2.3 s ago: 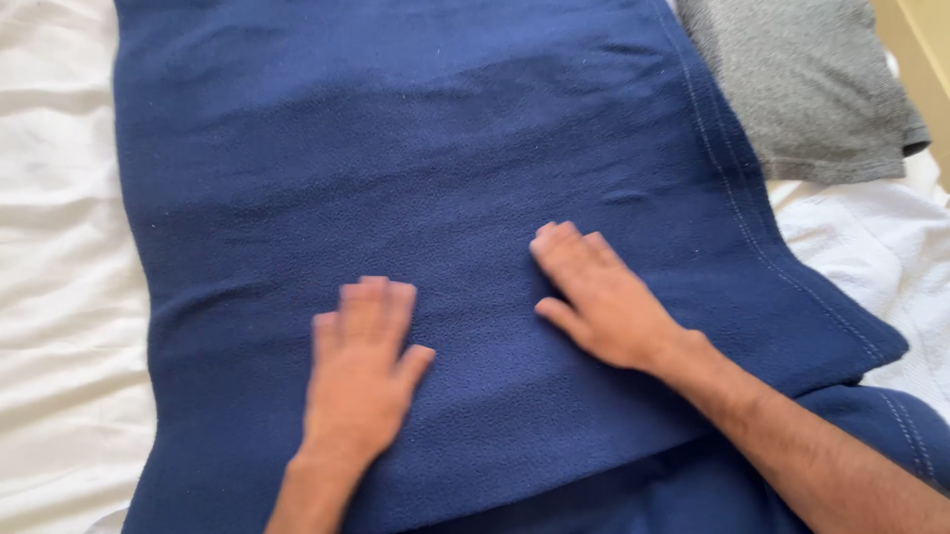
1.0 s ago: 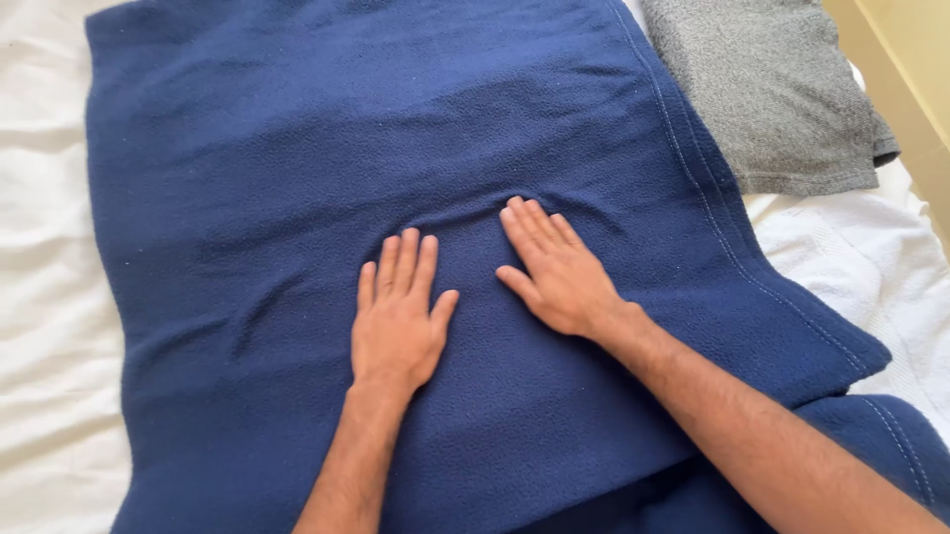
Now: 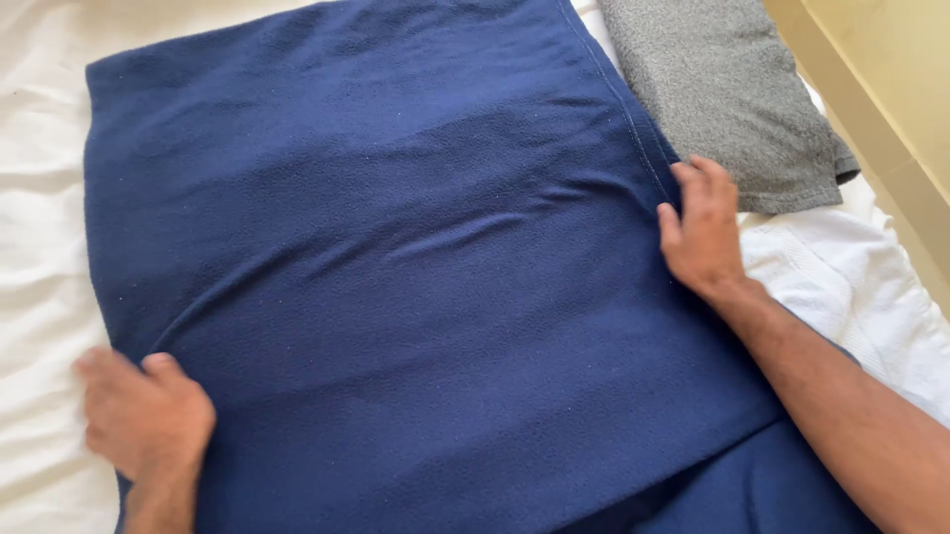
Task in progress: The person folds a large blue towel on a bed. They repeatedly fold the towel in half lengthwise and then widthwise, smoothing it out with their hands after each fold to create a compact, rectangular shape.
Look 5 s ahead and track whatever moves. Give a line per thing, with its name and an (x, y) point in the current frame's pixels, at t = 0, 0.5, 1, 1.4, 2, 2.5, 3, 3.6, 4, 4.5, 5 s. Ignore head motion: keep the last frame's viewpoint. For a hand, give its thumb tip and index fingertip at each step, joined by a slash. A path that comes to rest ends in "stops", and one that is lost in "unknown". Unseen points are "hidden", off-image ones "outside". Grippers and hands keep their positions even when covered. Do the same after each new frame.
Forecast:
large navy blue towel: (423, 282) (423, 279) (458, 331) (457, 410) stops
left hand: (170, 354)/(95, 342) (103, 363)/(104, 377) (26, 465)/(7, 466) outside (321, 503)/(284, 457) (245, 506)/(172, 480) (213, 508)/(138, 504) (314, 507)/(252, 461) (405, 515)/(347, 450) (444, 505)/(406, 444) (482, 517)/(458, 446)
right hand: (662, 206)/(679, 162) (678, 187)/(690, 182) (777, 229)/(796, 183) (842, 350)/(856, 314) (594, 453)/(583, 398) (597, 405)/(616, 332) (681, 332)/(698, 292) (634, 395)/(634, 333) (627, 396)/(634, 331) (581, 434)/(584, 365) (552, 463)/(564, 385)

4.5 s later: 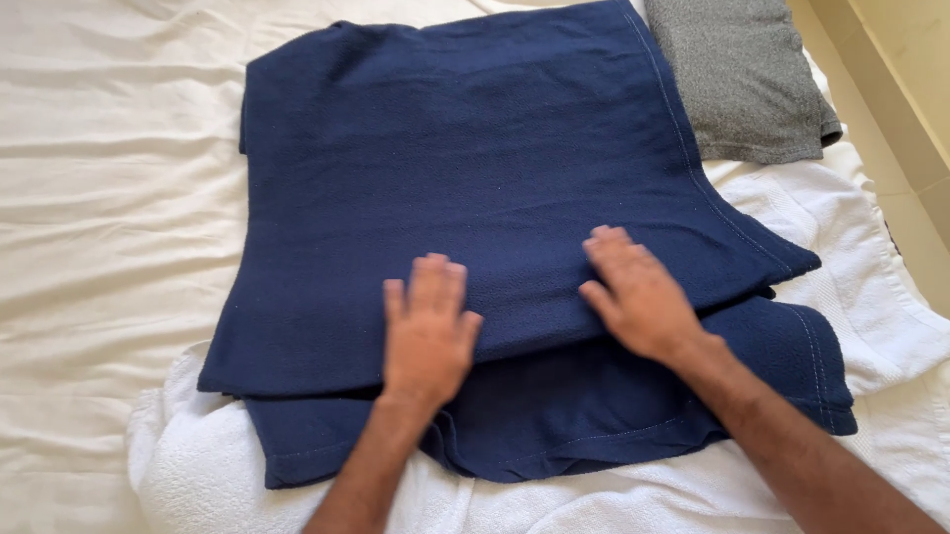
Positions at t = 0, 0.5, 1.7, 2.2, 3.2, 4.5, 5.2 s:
left hand: (478, 314)/(455, 267) (504, 331)/(492, 279) (491, 357)/(460, 301) (501, 331)/(478, 281) (309, 302)/(260, 297) (390, 276)/(370, 248) (319, 253)/(266, 245)
right hand: (587, 286)/(596, 239) (562, 312)/(579, 259) (545, 351)/(567, 289) (528, 334)/(528, 283) (569, 290)/(600, 238) (601, 243)/(597, 208) (666, 220)/(710, 187)

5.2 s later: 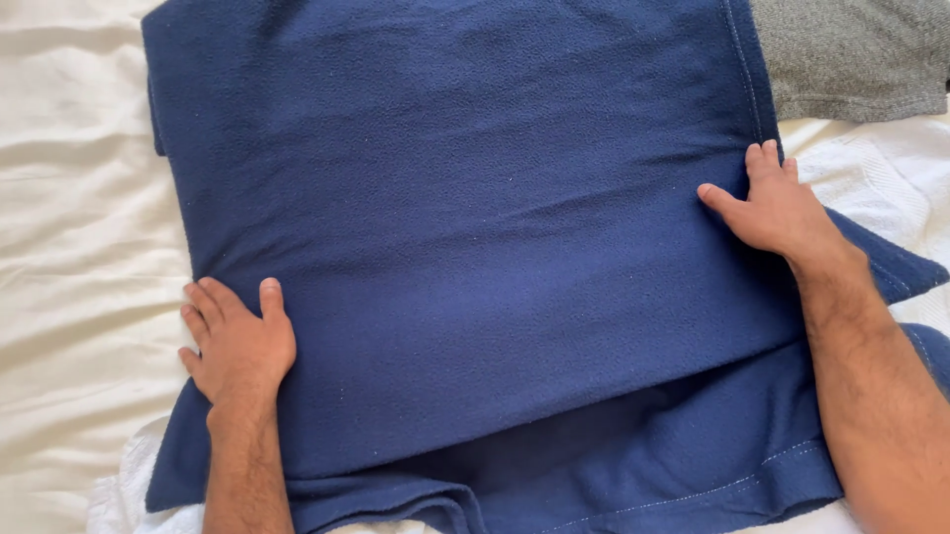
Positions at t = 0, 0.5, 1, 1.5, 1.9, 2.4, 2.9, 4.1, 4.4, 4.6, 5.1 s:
large navy blue towel: (490, 223) (490, 223) (490, 223) (490, 223) (490, 223) (490, 223) (490, 223) (497, 230) (517, 241) (531, 257) (519, 277)
left hand: (273, 285)/(206, 278) (505, 309)/(494, 255) (435, 276)/(410, 227) (506, 271)/(498, 217) (476, 237)/(461, 180) (369, 241)/(335, 192) (283, 241)/(228, 204) (164, 280)/(153, 282) (159, 341)/(138, 331) (169, 382)/(156, 376) (189, 446)/(172, 434)
right hand: (704, 194)/(761, 145) (540, 295)/(519, 246) (574, 237)/(576, 180) (534, 263)/(518, 213) (584, 199)/(591, 145) (645, 178)/(675, 124) (705, 178)/(736, 120) (812, 114)/(815, 113) (875, 165)/(881, 166) (917, 202)/(893, 215) (938, 254)/(930, 248)

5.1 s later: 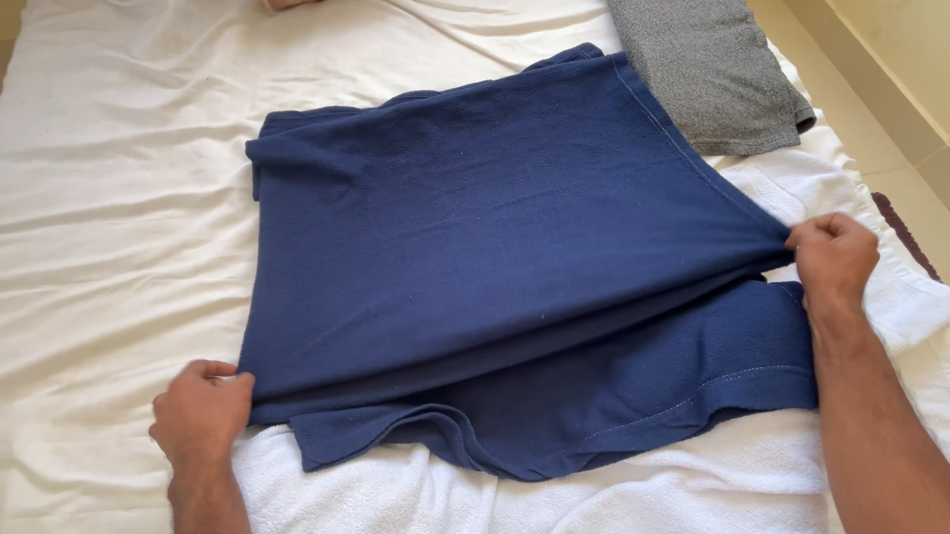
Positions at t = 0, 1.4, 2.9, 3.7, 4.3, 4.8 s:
large navy blue towel: (497, 267) (481, 255) stops
left hand: (241, 381)/(229, 374) (305, 315)/(258, 321) (270, 323)/(230, 345) (444, 302)/(408, 269) (341, 298)/(304, 291) (317, 307)/(275, 306)
right hand: (805, 230)/(800, 228) (680, 218)/(704, 194) (616, 263)/(654, 230) (479, 293)/(485, 254) (513, 284)/(537, 244) (535, 267)/(564, 235)

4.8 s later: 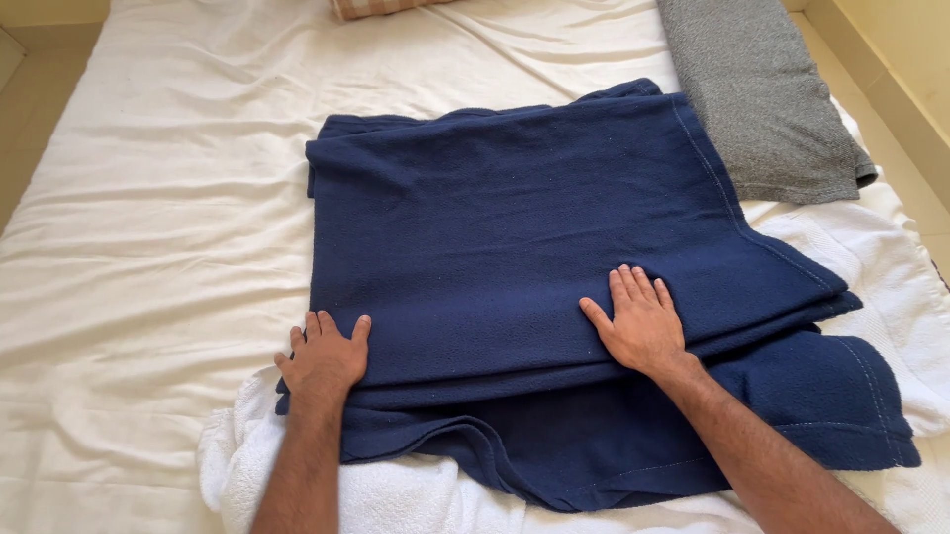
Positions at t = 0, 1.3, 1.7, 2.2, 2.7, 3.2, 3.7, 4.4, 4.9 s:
left hand: (363, 321)/(321, 315) (408, 296)/(371, 280) (491, 326)/(466, 286) (430, 314)/(400, 297) (411, 315)/(374, 301) (427, 321)/(396, 307) (368, 320)/(337, 321) (576, 283)/(576, 268) (520, 289)/(514, 260)
right hand: (584, 303)/(614, 271) (495, 303)/(521, 265) (506, 319)/(527, 278) (515, 338)/(537, 289) (604, 358)/(602, 314) (708, 297)/(736, 261) (733, 284)/(768, 255) (597, 294)/(585, 268) (659, 270)/(658, 241)

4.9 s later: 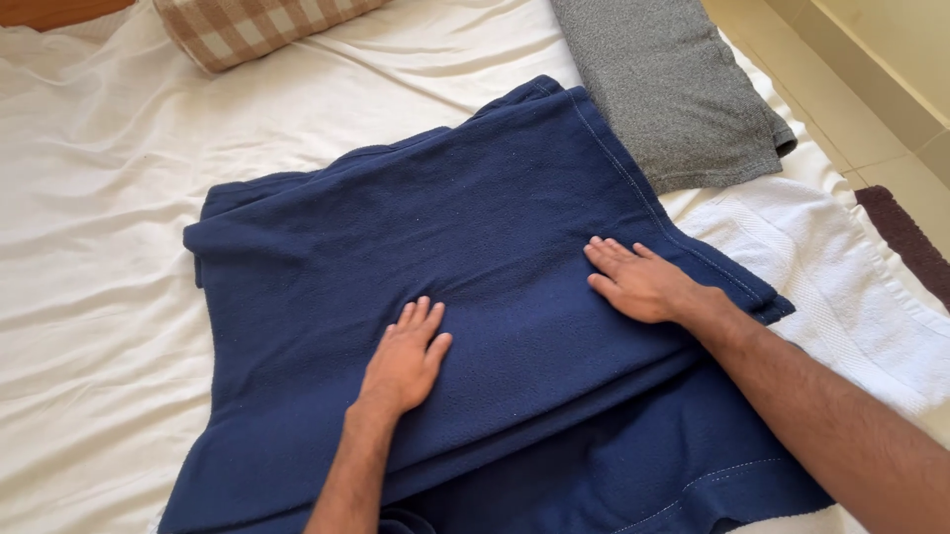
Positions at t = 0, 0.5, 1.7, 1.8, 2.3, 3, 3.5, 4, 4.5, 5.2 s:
left hand: (447, 336)/(437, 302) (364, 348)/(335, 320) (311, 417)/(258, 397) (276, 411)/(220, 410) (299, 411)/(272, 401) (293, 410)/(265, 392) (272, 414)/(220, 411) (333, 370)/(297, 340) (308, 373)/(273, 346) (363, 344)/(337, 308)
right hand: (592, 282)/(588, 248) (633, 260)/(646, 220) (669, 283)/(707, 241) (666, 283)/(705, 241) (640, 296)/(651, 260) (642, 296)/(650, 248) (644, 263)/(681, 262) (570, 286)/(570, 238) (601, 253)/(615, 213) (572, 252)/(592, 201)

